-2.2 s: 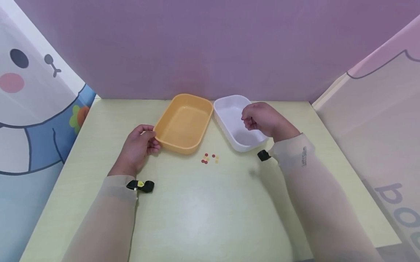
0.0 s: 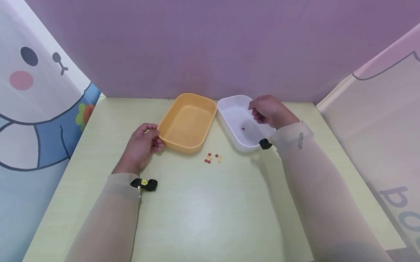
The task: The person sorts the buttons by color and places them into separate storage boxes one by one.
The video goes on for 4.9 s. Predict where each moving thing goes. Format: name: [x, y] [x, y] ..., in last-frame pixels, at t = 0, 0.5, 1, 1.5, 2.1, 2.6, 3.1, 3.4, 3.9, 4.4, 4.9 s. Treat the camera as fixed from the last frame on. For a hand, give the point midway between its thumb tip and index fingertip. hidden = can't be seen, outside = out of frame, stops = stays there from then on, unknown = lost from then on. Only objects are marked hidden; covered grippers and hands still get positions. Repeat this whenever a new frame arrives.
right hand: [248, 108] [249, 109] [247, 114] [240, 128] [225, 147] [217, 159] [217, 161] stops

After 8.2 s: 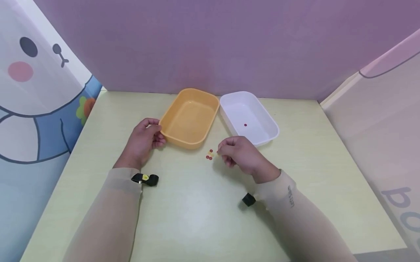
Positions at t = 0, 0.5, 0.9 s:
small yellow button: [218, 151] [216, 136] [214, 122]
right hand: [218, 153] [216, 136] [214, 122]

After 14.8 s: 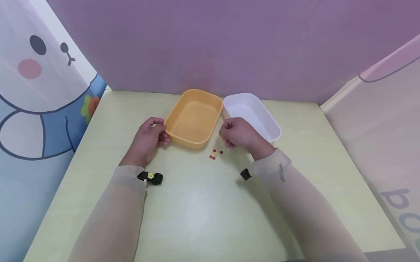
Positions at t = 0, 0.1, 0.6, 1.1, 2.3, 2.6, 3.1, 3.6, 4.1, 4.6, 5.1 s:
right hand: [222, 134] [221, 135] [223, 150] [225, 156] [220, 153] [219, 152] [220, 154] [222, 155] stops

